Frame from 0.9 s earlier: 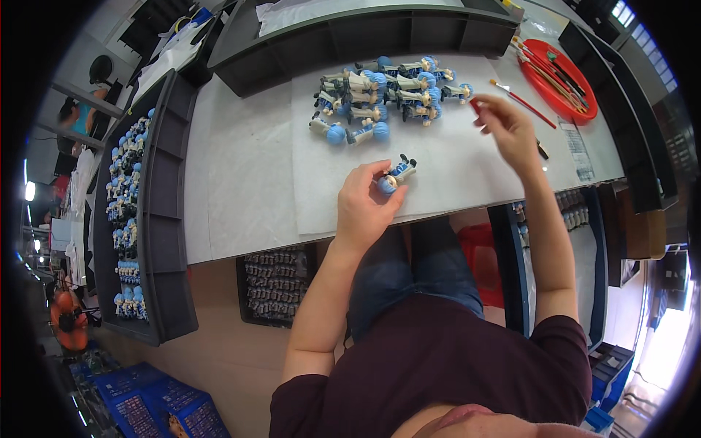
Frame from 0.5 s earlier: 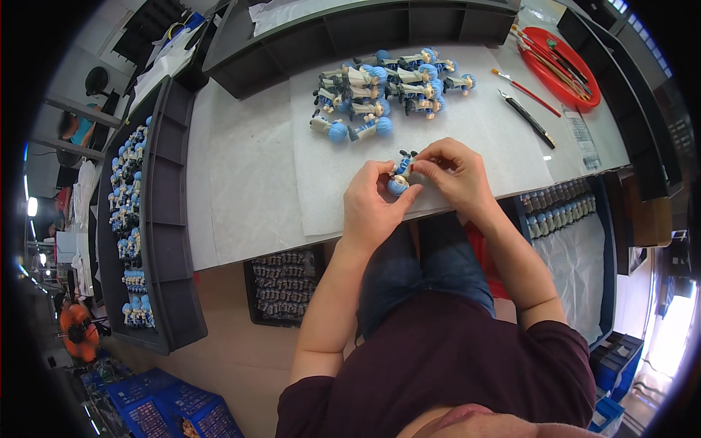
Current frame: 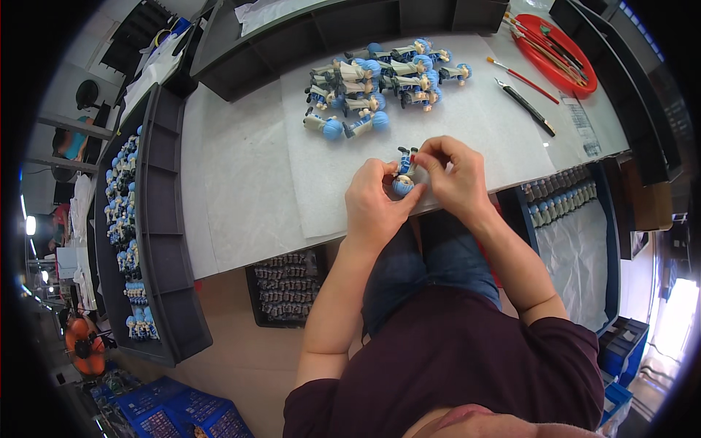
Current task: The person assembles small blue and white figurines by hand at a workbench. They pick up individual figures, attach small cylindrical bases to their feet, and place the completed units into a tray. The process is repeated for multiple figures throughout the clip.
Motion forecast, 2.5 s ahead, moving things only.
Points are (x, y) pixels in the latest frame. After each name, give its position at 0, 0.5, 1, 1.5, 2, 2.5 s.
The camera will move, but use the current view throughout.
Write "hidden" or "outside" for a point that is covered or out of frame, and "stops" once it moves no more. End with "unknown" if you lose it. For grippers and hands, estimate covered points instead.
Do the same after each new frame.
small red piece: (413, 158) (413, 161) (411, 153) (410, 162) (413, 155) (425, 149)

